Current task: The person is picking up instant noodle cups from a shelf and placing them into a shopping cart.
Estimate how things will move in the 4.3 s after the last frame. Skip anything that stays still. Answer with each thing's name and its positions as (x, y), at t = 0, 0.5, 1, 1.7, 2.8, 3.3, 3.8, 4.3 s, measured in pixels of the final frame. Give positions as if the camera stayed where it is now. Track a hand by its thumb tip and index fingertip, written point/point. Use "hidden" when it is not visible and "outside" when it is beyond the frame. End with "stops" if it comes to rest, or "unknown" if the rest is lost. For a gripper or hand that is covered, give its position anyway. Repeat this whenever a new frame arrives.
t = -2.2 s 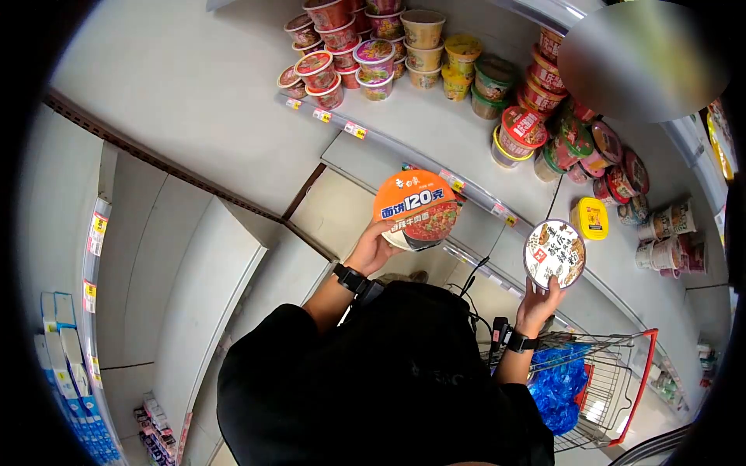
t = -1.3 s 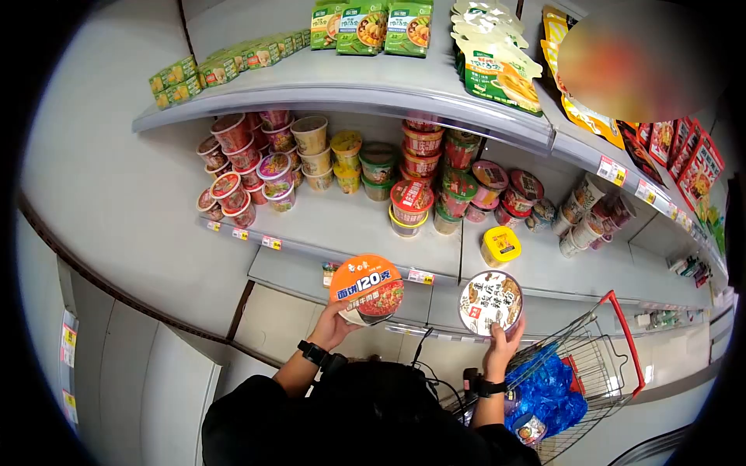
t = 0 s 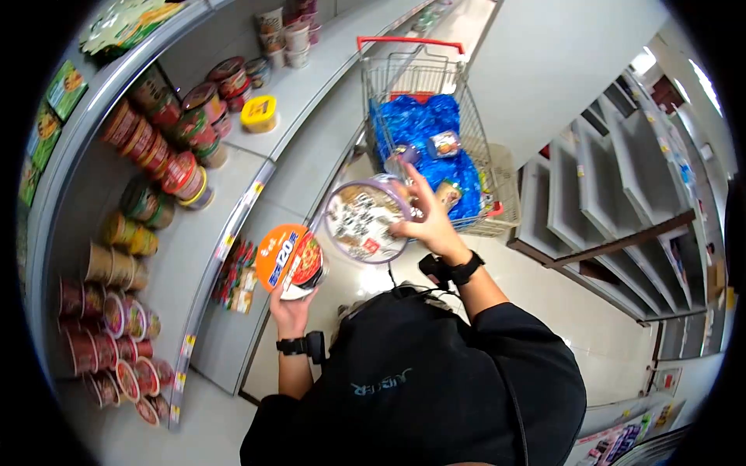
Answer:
orange instant noodle bowl: (291, 262) (354, 258) (413, 272) (415, 277) hidden (337, 301) (362, 284) (366, 289)
white noodle cup with purple rim: (367, 220) (476, 207) (536, 212) (518, 214) (335, 261) (336, 251) (327, 254) (328, 257)
white noodle cup with dark green lettering: (422, 216) (422, 216) (422, 216) (422, 216) (422, 216) (422, 216) (422, 216) (436, 199)
left hand: (279, 282)/(287, 264) (349, 282)/(345, 262) (413, 291)/(401, 275) (415, 299)/(402, 283) (327, 298)/(321, 280) (339, 298)/(328, 281) stops
right hand: (393, 227)/(409, 166) (499, 215)/(499, 185) (547, 221)/(544, 217) (531, 224)/(529, 217) (386, 206)/(363, 205) (403, 207)/(406, 214) (398, 232)/(399, 228) (418, 176)/(416, 172)

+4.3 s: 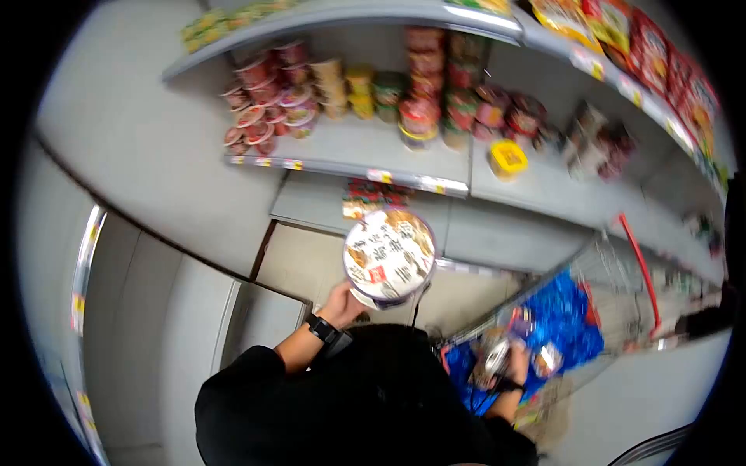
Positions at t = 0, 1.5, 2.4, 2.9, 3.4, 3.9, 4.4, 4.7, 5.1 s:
orange instant noodle bowl: (368, 298) (377, 268) (354, 256) (346, 253) (350, 242) (351, 255) (394, 231) (421, 207) (463, 196)
white noodle cup with purple rim: (389, 256) (342, 247) (324, 249) (325, 247) (320, 237) (314, 238) (359, 210) (392, 187) (431, 178)
white noodle cup with dark green lettering: (492, 362) (467, 283) (466, 287) (467, 291) (439, 256) (516, 249) (585, 213) (600, 198) (616, 179)
left hand: (355, 270)/(374, 262) (328, 252)/(348, 248) (337, 257)/(346, 255) (342, 253)/(343, 253) (323, 245)/(338, 242) (319, 254)/(336, 244) (365, 234)/(380, 224) (390, 203)/(404, 199) (439, 190)/(445, 186)
right hand: (514, 338)/(519, 336) (466, 297)/(468, 296) (463, 292)/(468, 294) (465, 295)/(468, 295) (450, 265)/(449, 265) (520, 271)/(517, 257) (582, 234)/(580, 221) (597, 216)/(597, 205) (614, 190)/(613, 182)

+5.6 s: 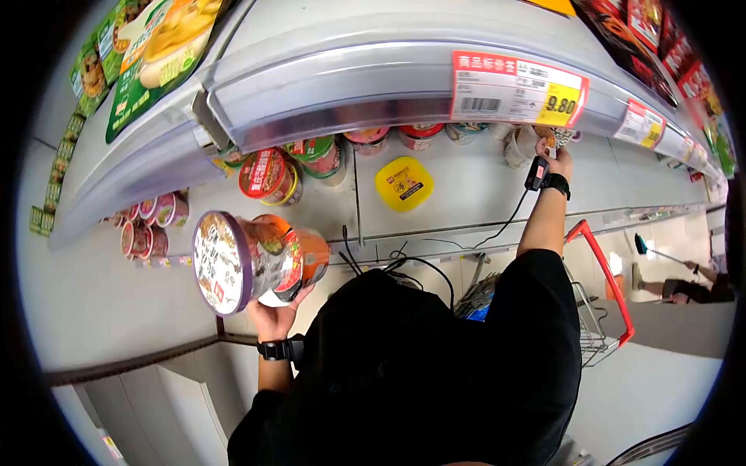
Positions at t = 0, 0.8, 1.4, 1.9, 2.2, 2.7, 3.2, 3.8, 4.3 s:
orange instant noodle bowl: (301, 256) (281, 270) (221, 289) (195, 297) (202, 301) (230, 295) (255, 290) (289, 263) (323, 258)
white noodle cup with purple rim: (239, 261) (251, 222) (239, 262) (229, 245) (231, 249) (267, 254) (310, 255) (448, 237) (444, 204)
white noodle cup with dark green lettering: (557, 136) (535, 126) stops
left hand: (253, 287)/(273, 259) (229, 268)/(249, 250) (217, 301)/(213, 273) (192, 317)/(178, 297) (197, 323)/(185, 297) (221, 316)/(212, 290) (239, 309)/(234, 285) (267, 278)/(277, 265) (301, 273)/(312, 265)
right hand: (555, 142)/(554, 138) (510, 154)/(506, 148) (239, 260)/(240, 258) (232, 251)/(233, 246) (230, 261)/(230, 242) (274, 283)/(280, 243) (330, 273)/(312, 250) (464, 250)/(460, 245) (459, 251)/(459, 246)

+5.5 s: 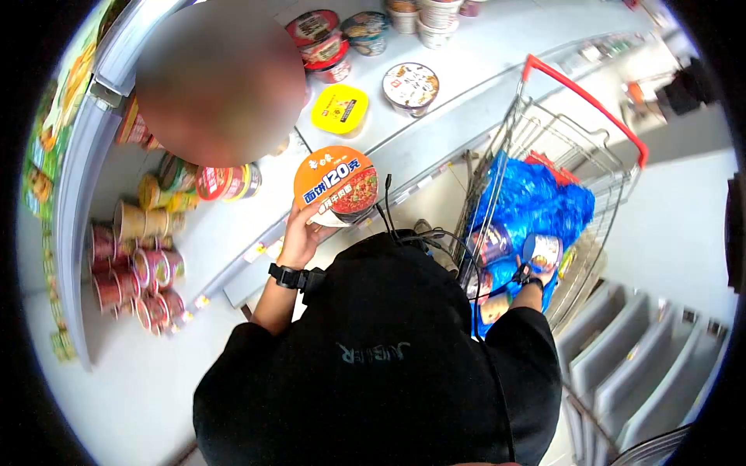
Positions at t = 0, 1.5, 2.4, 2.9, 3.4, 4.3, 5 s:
orange instant noodle bowl: (336, 185) (280, 210) (250, 245) (252, 228) (325, 151) (336, 108) (336, 108)
second white noodle cup with purple rim: (542, 254) (434, 127) (382, 37) (394, 40) stops
left hand: (314, 202)/(317, 190) (275, 224)/(277, 206) (255, 265)/(250, 254) (251, 245)/(260, 225) (261, 229)/(273, 209) (259, 249)/(273, 232) (285, 248)/(303, 243)
right hand: (554, 259)/(544, 252) (471, 151)/(460, 130) (396, 26)/(388, 30) (339, 143)/(341, 140) (364, 143)/(376, 128) (372, 106)/(370, 107) (505, 290)/(503, 288)

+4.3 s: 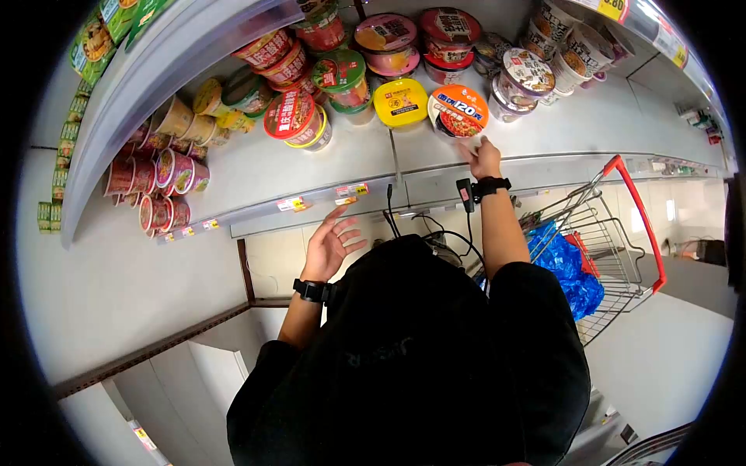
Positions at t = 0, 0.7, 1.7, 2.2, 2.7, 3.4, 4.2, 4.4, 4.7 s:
brown noodle cup with green lid: hidden hidden (483, 366) (528, 348) (302, 145) hidden hidden (331, 87) (331, 87)
dark blue noodle cup: hidden (504, 301) (504, 301) (504, 301) (504, 301) (504, 301) (496, 298) (497, 317) (539, 299)
left hand: (329, 216)/(346, 204) (346, 223)/(364, 227) (384, 295)/(395, 290) (328, 297)/(342, 291) (222, 309)/(232, 300) (250, 301)/(268, 293) (330, 285)/(346, 278) (310, 284)/(323, 278) (298, 284)/(310, 278)
right hand: (479, 133)/(476, 131) (512, 340)/(510, 338) (506, 364)/(502, 354) (532, 368)/(529, 341) (292, 143)/(304, 123) (457, 272)/(473, 259) (514, 307)/(504, 296) (514, 313)/(505, 304) (539, 315)/(537, 304)

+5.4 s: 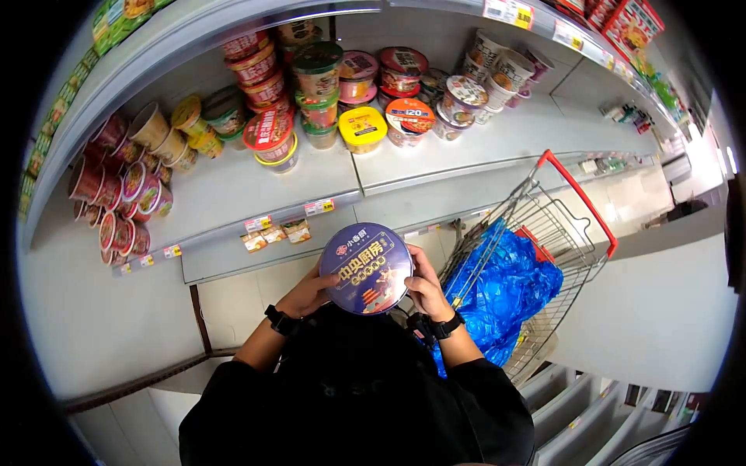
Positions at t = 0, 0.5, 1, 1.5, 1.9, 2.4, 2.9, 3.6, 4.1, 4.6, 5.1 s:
dark blue noodle cup: (366, 269) (343, 229) (347, 233) (338, 240) (334, 242) (292, 256) (286, 254) (236, 266) (208, 233) (196, 176) (203, 182)
second dark blue noodle cup: (461, 320) (461, 320) (452, 330) (473, 322) (481, 238) (250, 269) (309, 238) (229, 246) (204, 207) (191, 159) (190, 161)
left hand: (340, 275)/(344, 251) (315, 243)/(329, 228) (319, 242)/(331, 231) (313, 248)/(313, 233) (307, 247)/(312, 234) (286, 258)/(281, 240) (280, 261)/(268, 239) (216, 262)/(232, 245) (203, 227)/(210, 216) (185, 198)/(201, 192) (224, 222)/(237, 229)
right hand: (408, 278)/(401, 244) (469, 311)/(463, 319) (459, 329)/(451, 330) (493, 321)/(482, 315) (496, 255)/(543, 237) (324, 274)/(344, 231) (383, 203)/(343, 202) (271, 219)/(260, 221) (226, 183)/(223, 194) (216, 146)/(214, 155) (383, 279)/(385, 278)

